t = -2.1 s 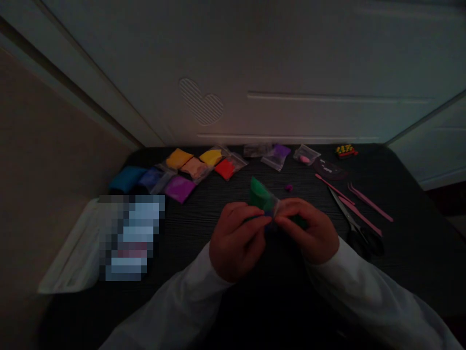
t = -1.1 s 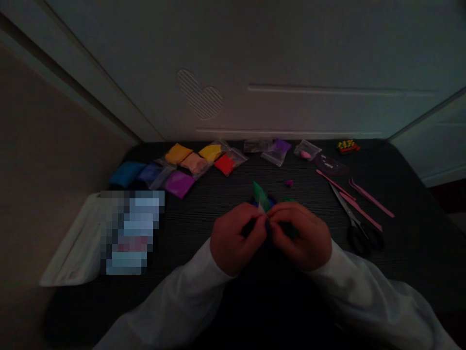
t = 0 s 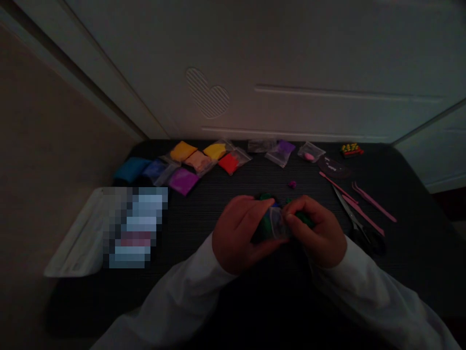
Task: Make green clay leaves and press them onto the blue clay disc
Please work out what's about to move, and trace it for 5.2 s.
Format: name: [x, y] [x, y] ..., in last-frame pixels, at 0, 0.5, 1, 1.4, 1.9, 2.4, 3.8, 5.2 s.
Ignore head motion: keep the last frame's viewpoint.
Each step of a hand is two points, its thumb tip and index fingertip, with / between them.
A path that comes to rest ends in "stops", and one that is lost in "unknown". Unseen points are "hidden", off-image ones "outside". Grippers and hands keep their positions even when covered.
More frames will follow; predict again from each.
zip bag of green clay: [271, 223] [268, 228] [264, 224] [265, 223] [265, 221] [256, 270] [239, 278] [256, 250]
larger lump of green clay: [306, 219] [305, 207] hidden hidden hidden hidden hidden hidden
left hand: [281, 241]/[275, 205] [287, 247]/[281, 213] [284, 243]/[275, 208] [277, 236]/[270, 206] [277, 234]/[278, 204] [269, 222]/[259, 240] [262, 215]/[242, 242] [250, 216]/[250, 227]
right hand: [287, 220]/[287, 221] [304, 217]/[307, 199] [291, 235]/[275, 225] [282, 238]/[268, 222] [288, 227]/[277, 220] [277, 250]/[266, 247] [265, 297]/[243, 260] [268, 238]/[269, 241]

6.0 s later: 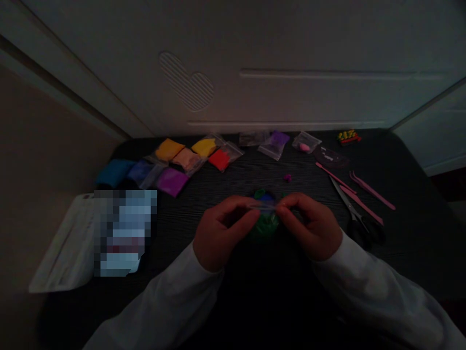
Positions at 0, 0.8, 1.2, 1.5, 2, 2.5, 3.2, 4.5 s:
zip bag of green clay: [264, 221] [265, 230] [264, 233] [267, 223] [268, 216] [262, 215] [260, 218] [270, 200]
left hand: [258, 215]/[261, 208] [261, 222]/[264, 218] [263, 225]/[266, 220] [255, 216]/[262, 212] [265, 227]/[263, 202] [267, 228]/[268, 211] [257, 214]/[261, 206] [266, 225]/[266, 218]
right hand: [279, 213]/[277, 214] [273, 225]/[270, 224] [272, 226]/[269, 225] [279, 218]/[276, 217] [284, 210]/[287, 214] [276, 223]/[272, 216] [272, 227]/[267, 212] [275, 224]/[277, 219]

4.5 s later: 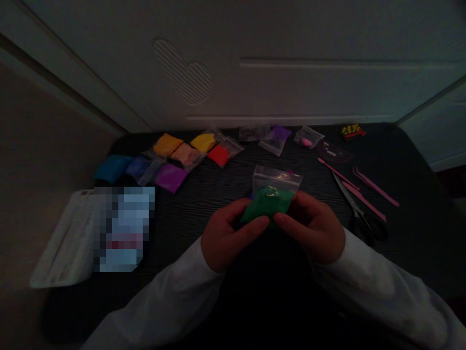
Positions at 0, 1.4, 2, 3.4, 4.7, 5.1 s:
zip bag of green clay: [271, 196] [217, 180] [217, 180] [217, 181] [224, 178] [218, 174]
small piece of green clay: hidden [292, 193] [301, 187] [307, 191] hidden hidden
left hand: [266, 222]/[266, 215] [216, 182]/[213, 171] [217, 182]/[214, 171] [219, 182]/[213, 171] [235, 202]/[242, 197] [231, 197]/[237, 192]
right hand: [275, 221]/[278, 216] [290, 197]/[290, 192] [305, 185]/[295, 184] [309, 187]/[296, 191] [291, 200]/[283, 197] [289, 201]/[280, 199]

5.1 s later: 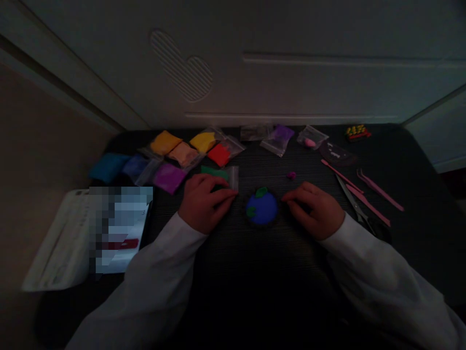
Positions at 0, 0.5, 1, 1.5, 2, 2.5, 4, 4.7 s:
left hand: [231, 199]/[237, 193] [239, 206]/[245, 200] stops
right hand: [291, 204]/[282, 201] [290, 205]/[278, 199] [289, 205]/[278, 199] [285, 205]/[278, 202] [284, 205]/[279, 200] [283, 205]/[279, 202] [288, 206]/[277, 195] [280, 207]/[271, 190]

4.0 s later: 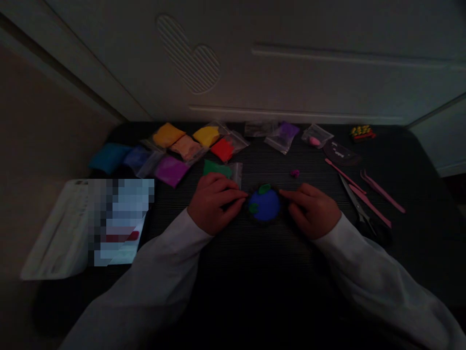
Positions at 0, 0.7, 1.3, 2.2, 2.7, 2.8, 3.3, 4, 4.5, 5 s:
left hand: [241, 201]/[247, 196] [242, 202]/[247, 196] [242, 201]/[247, 195] [242, 203]/[247, 200] [243, 202]/[247, 197] [243, 201]/[248, 195] [244, 204]/[250, 197] [252, 208]/[256, 184] [255, 210]/[258, 187] [251, 207]/[254, 187]

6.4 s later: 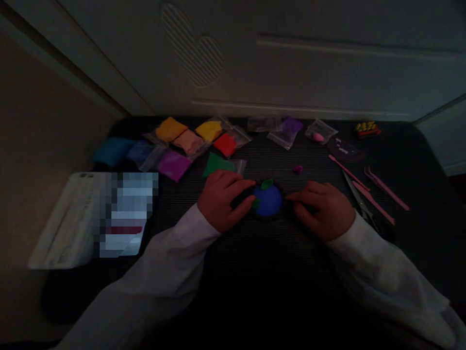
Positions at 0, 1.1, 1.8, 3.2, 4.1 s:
left hand: [251, 201]/[255, 184] [251, 200]/[254, 184] [243, 192]/[249, 182] [245, 266]/[254, 256] [244, 265]/[250, 252]
right hand: [296, 205]/[285, 199] [290, 206]/[285, 204] [294, 207]/[286, 205] [291, 263]/[287, 243] [299, 260]/[285, 250]

